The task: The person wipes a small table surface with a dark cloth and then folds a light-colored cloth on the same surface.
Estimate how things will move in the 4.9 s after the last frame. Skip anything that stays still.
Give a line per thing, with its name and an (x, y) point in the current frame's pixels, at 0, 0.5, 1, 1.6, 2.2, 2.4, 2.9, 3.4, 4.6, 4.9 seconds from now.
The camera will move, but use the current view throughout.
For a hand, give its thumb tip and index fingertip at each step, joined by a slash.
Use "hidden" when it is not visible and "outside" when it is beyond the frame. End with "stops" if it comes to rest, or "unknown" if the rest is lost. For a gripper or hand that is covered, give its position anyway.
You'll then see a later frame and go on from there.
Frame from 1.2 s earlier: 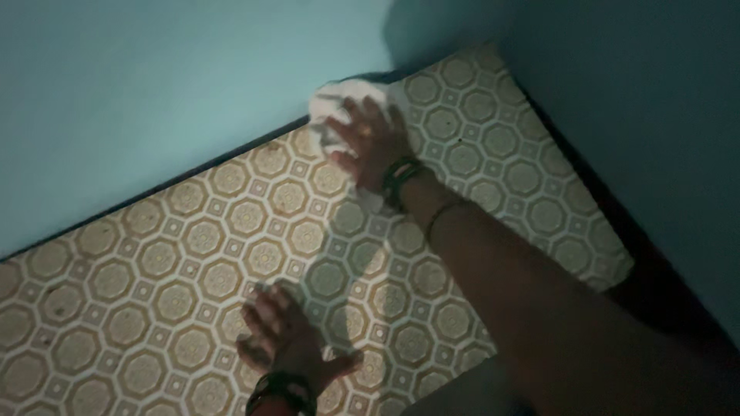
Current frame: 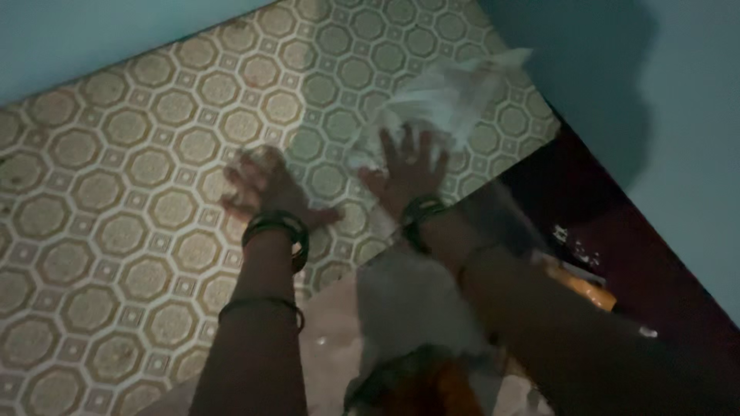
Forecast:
white cloth with thin stripes: (434, 113) (314, 133) (125, 207) (75, 325) (137, 210) (0, 344) (50, 407) (301, 275) hidden hidden
left hand: (338, 218)/(264, 148) (272, 229)/(242, 191) (133, 321)/(66, 306) outside (48, 377)/(42, 383) outside outside (315, 346)/(280, 308) (316, 226)/(311, 215) (333, 252)/(312, 236)
right hand: (360, 173)/(386, 133) (261, 200)/(268, 154) (106, 305)/(86, 258) outside/(79, 411) (116, 298)/(104, 252) outside/(14, 407) outside/(133, 413) (373, 302)/(342, 278) (339, 226)/(331, 209) (350, 254)/(359, 236)

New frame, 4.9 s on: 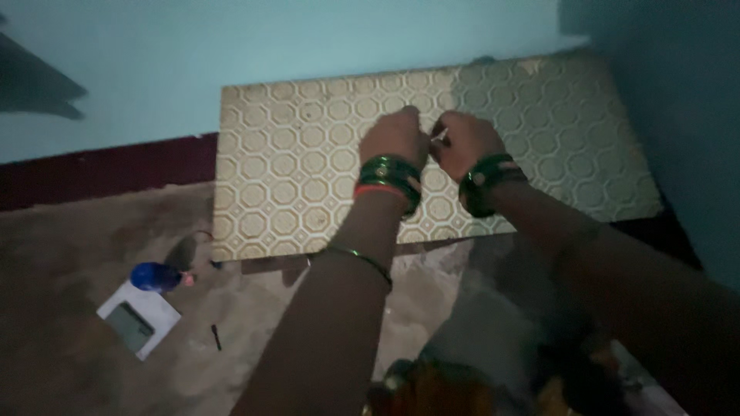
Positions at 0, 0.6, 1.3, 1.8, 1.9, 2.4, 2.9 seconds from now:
left hand: (423, 134)/(413, 126) (686, 110)/outside unknown
right hand: (430, 144)/(438, 140) (618, 102)/(622, 17) unknown

